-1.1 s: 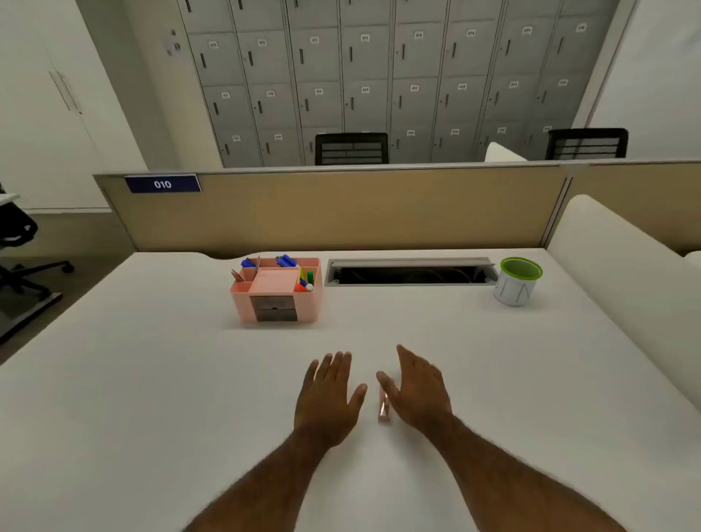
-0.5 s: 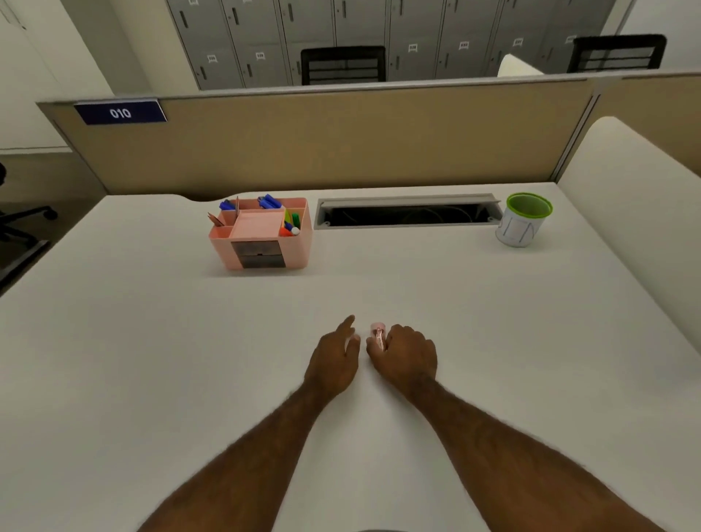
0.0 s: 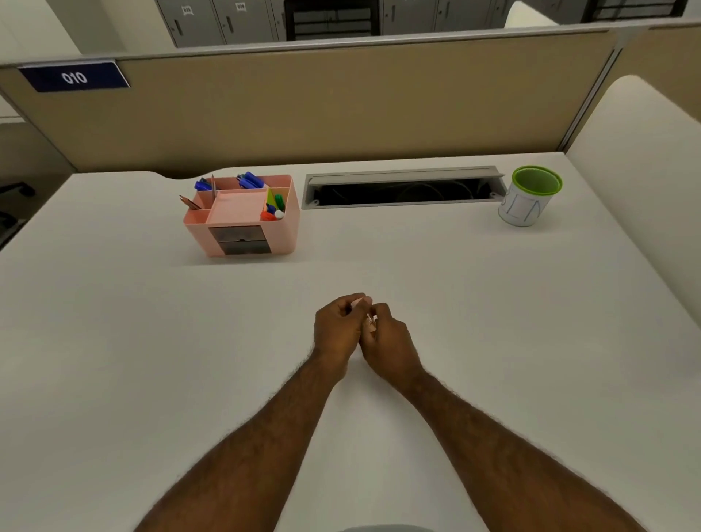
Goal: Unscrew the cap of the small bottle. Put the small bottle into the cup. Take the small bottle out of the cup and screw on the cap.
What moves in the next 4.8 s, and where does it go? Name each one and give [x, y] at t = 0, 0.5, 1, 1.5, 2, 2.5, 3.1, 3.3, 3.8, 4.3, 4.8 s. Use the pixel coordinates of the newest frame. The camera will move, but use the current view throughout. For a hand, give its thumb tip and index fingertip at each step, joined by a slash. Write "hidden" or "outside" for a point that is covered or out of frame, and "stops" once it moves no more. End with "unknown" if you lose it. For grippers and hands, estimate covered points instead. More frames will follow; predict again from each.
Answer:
small clear bottle: [371, 319] [362, 310] [381, 284] [507, 181] [555, 165] [543, 174] [552, 167] [562, 158] [440, 228] [381, 292] [378, 288]
small pink bottle cap: [357, 302] [352, 289] [349, 275] [349, 279] [349, 275] [348, 276] [348, 278] [348, 276] [354, 271] [357, 276] [361, 277]
left hand: [368, 302]/[366, 297] [359, 284]/[355, 279] [346, 263]/[350, 266] [349, 269]/[353, 276] [349, 265]/[352, 274] [348, 265]/[350, 273] [350, 267]/[351, 274] [348, 267]/[351, 274] [354, 263]/[357, 262] [355, 272]/[356, 267] [359, 275]/[358, 269]
right hand: [359, 317]/[366, 318] [354, 305]/[364, 301] [379, 281]/[380, 275] [505, 183]/[509, 185] [556, 165]/[565, 169] [549, 175]/[558, 165] [560, 171]/[570, 160] [564, 160]/[564, 166] [437, 234]/[444, 231] [383, 300]/[390, 294] [372, 291]/[383, 286]

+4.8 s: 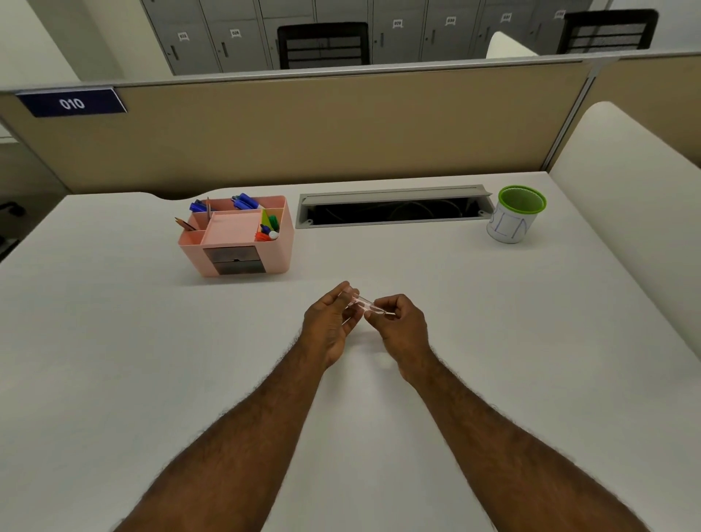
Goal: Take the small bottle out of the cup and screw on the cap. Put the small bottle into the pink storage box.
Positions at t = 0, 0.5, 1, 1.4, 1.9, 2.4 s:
small clear bottle: [371, 306] [366, 299] [350, 294] [319, 273] [250, 205] [230, 213]
small pink bottle cap: [354, 295] [354, 288] [343, 285] [317, 256] [262, 193] hidden
left hand: [352, 294]/[352, 288] [351, 281]/[353, 285] [338, 274]/[339, 274] [296, 248]/[292, 251] [235, 245]/[208, 222] [234, 250]/[206, 232]
right hand: [365, 309]/[376, 305] [365, 306]/[366, 291] [344, 298]/[354, 298] [312, 274]/[324, 253] [251, 204]/[257, 190] [234, 213]/[240, 205]

